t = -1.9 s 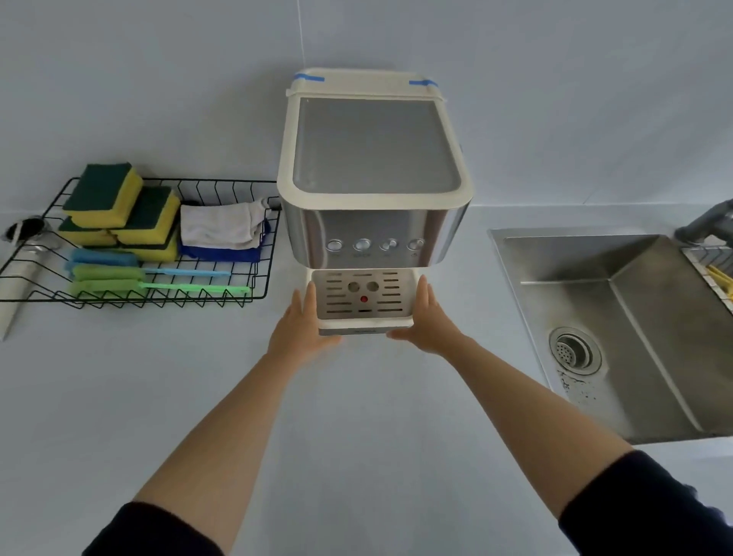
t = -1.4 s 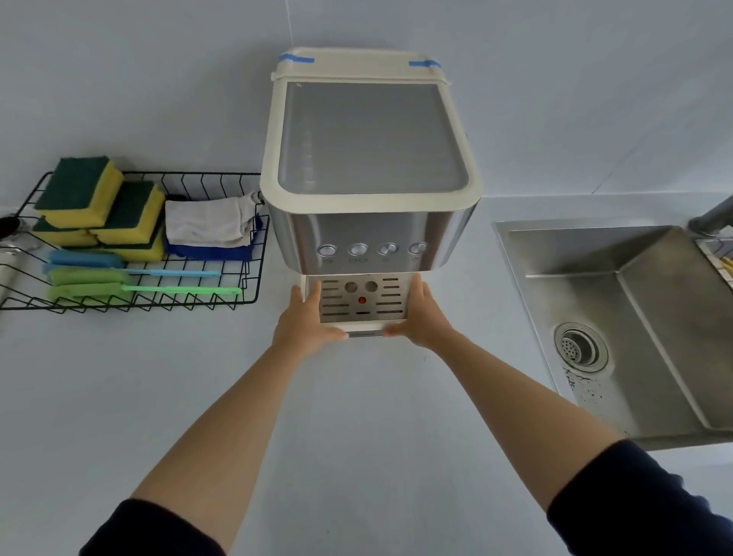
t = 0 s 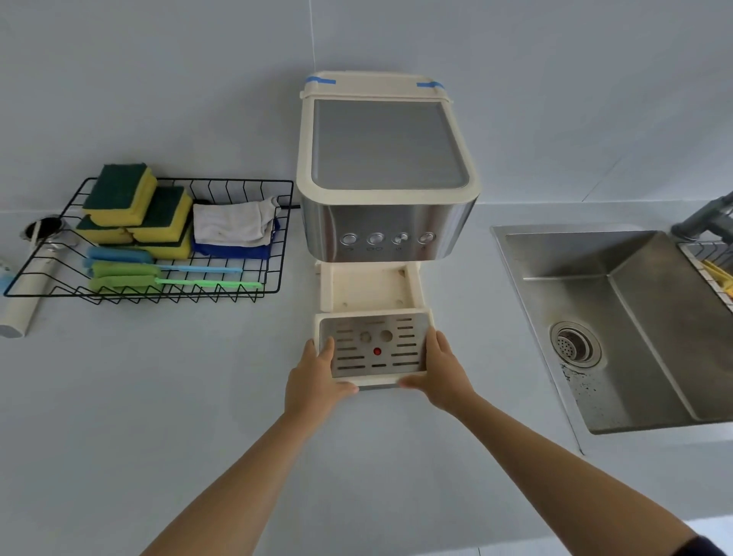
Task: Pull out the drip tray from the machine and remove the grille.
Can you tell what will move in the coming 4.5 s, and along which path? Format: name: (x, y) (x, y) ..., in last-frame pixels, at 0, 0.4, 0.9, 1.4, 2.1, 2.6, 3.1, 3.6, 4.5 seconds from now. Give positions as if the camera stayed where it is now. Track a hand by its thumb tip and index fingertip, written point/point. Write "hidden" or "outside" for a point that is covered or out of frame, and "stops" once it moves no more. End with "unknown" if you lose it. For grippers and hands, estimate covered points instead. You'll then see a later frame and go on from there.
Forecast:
cream drip tray with red float: (374, 349) (370, 390) (369, 412) stops
slotted metal grille: (374, 345) (370, 386) (369, 409) (370, 409) (369, 408) (394, 389) (487, 357) (492, 355) (493, 360)
left hand: (358, 384)/(328, 333) (354, 429)/(321, 373) (351, 452)/(318, 390) (367, 435)/(360, 386) (365, 435)/(364, 392) (394, 411)/(394, 366) (485, 380)/(472, 346) (490, 372)/(476, 341) (432, 394)/(404, 329)
right hand: (395, 377)/(414, 331) (394, 421)/(415, 366) (391, 449)/(415, 384) (378, 438)/(384, 393) (375, 441)/(376, 396) (404, 418)/(406, 373) (500, 384)/(495, 346) (502, 378)/(494, 342) (447, 423)/(442, 333)

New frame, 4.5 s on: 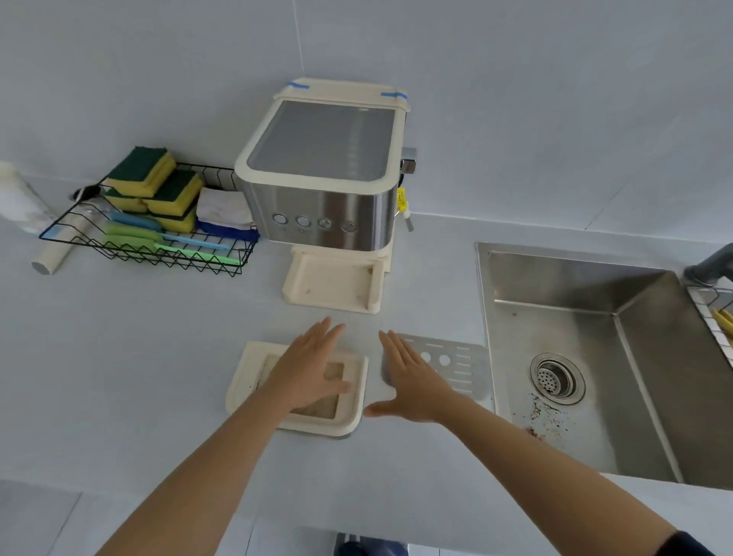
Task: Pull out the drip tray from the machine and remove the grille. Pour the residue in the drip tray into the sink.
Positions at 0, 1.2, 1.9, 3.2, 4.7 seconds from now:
cream drip tray with red float: (299, 389) (299, 389) (400, 358) (693, 370) (676, 319)
left hand: (354, 382)/(344, 317) (258, 434)/(258, 341) (359, 397)/(364, 309) (672, 408)/(635, 316) (672, 284)/(620, 267)
right hand: (359, 410)/(380, 327) (329, 445)/(368, 347) (428, 424)/(474, 329) outside/(732, 359) (727, 360)/(687, 355)

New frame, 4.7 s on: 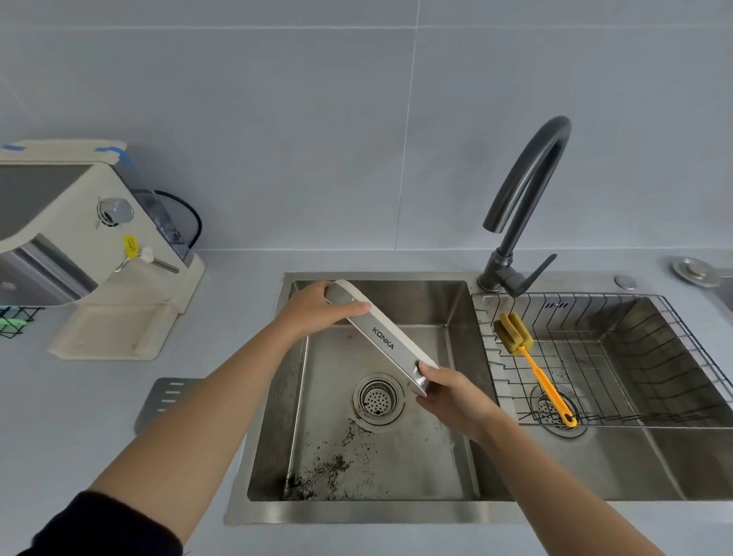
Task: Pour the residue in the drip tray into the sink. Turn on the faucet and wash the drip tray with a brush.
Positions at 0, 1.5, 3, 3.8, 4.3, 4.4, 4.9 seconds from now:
cream drip tray with red float: (380, 336) (384, 374) (378, 335) (436, 309) stops
left hand: (366, 304)/(345, 290) (370, 341)/(358, 363) (336, 318)/(343, 322) (396, 300)/(394, 301) (393, 300)/(394, 303) (393, 301)/(394, 304) (392, 304)/(393, 309)
right hand: (411, 372)/(398, 369) (420, 357)/(417, 378) (426, 345)/(437, 319) (546, 269)/(551, 283) (538, 249)/(528, 269) (540, 257)/(531, 267) (543, 265)/(533, 267)

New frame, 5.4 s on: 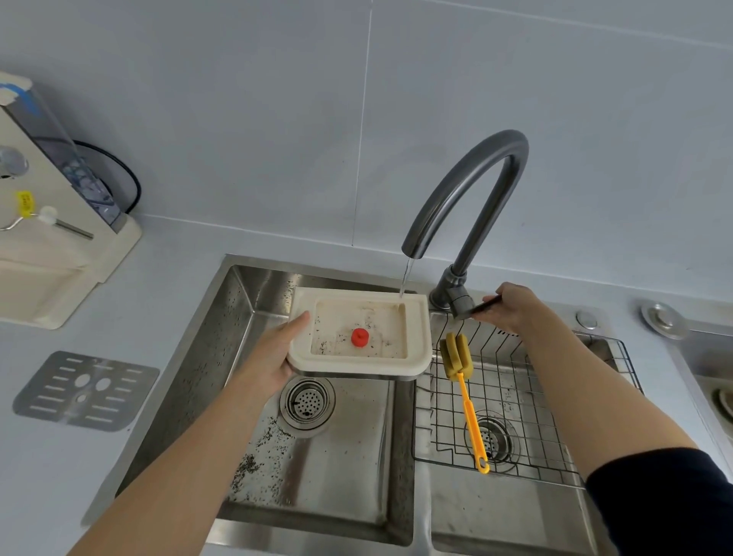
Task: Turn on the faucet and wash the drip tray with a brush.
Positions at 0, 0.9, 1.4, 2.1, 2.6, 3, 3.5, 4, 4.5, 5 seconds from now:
cream drip tray with red float: (360, 332) (370, 346) (385, 345) (402, 346) (396, 327) (407, 328) (390, 316) (365, 308) (344, 299) (347, 295)
yellow sponge brush with orange handle: (465, 398) (471, 394) (525, 370) (458, 358) (408, 331) (415, 355) (432, 341) (380, 335) (427, 337) (411, 308)
left hand: (312, 316)/(320, 320) (321, 323)/(331, 330) (335, 318)/(344, 325) (350, 321)/(364, 320) (347, 299)/(357, 294) (364, 302)/(371, 295) (353, 291)/(355, 284) (329, 284)/(329, 275) (305, 278)/(307, 265) (310, 276)/(307, 266)
right hand: (492, 293)/(482, 292) (478, 415)/(474, 417) (550, 421)/(535, 396) (512, 393)/(469, 345) (444, 352)/(417, 324) (477, 379)/(425, 341) (495, 356)/(447, 319) (446, 350)/(393, 318) (491, 347)/(437, 320) (463, 332)/(424, 297)

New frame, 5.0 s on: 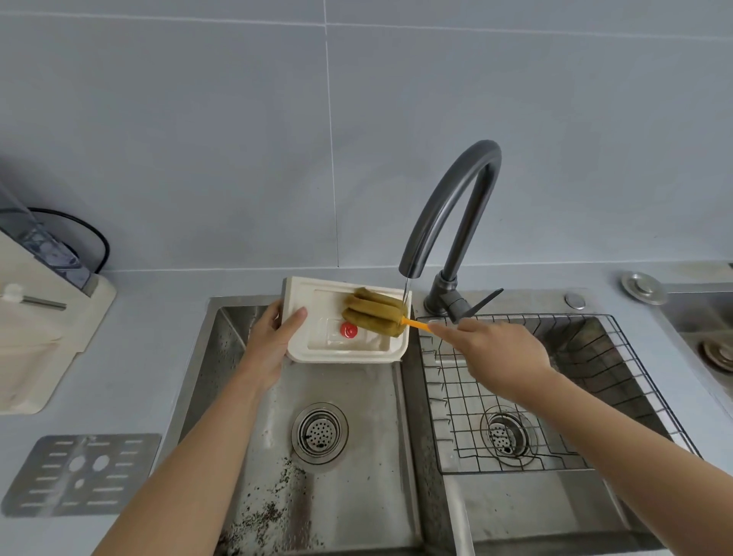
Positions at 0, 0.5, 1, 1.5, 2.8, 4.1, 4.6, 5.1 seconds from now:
cream drip tray with red float: (346, 321) (345, 326) (327, 323) (338, 334) (376, 335) stops
yellow sponge brush with orange handle: (413, 323) (417, 356) (461, 369) (451, 331) (482, 327) (472, 398) (466, 400) (466, 400)
left hand: (306, 309)/(301, 299) (318, 322)/(305, 309) (289, 309)/(280, 305) (287, 320)/(291, 316) (322, 321)/(331, 319) (322, 320)/(336, 325) (321, 320)/(333, 326) (320, 318)/(330, 323)
right hand: (469, 339)/(424, 310) (459, 366)/(426, 350) (502, 373)/(474, 369) (478, 349)/(457, 328) (512, 360)/(490, 329) (465, 424)/(470, 392) (469, 300)/(497, 294) (460, 273)/(490, 286)

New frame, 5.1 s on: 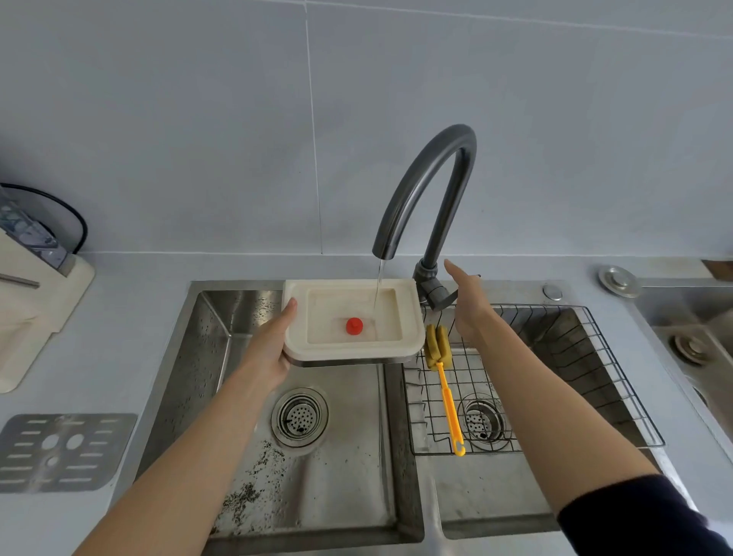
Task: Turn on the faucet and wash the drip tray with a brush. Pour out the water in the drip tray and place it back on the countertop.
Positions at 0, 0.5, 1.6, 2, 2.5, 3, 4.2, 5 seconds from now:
cream drip tray with red float: (353, 321) (356, 318) (304, 347) (294, 362) (299, 372) (312, 370) (298, 368) (310, 428)
left hand: (298, 301)/(308, 306) (300, 297)/(309, 304) (261, 375)/(256, 325) (259, 405)/(242, 332) (268, 372)/(255, 342) (272, 340)/(255, 358) (262, 326)/(245, 339) (281, 396)/(264, 421)
right hand: (439, 260)/(468, 275) (427, 278)/(466, 272) (339, 404)/(352, 316) (330, 413)/(339, 335) (328, 399)/(331, 356) (346, 361)/(361, 383) (338, 335)/(356, 371) (337, 399)/(360, 429)

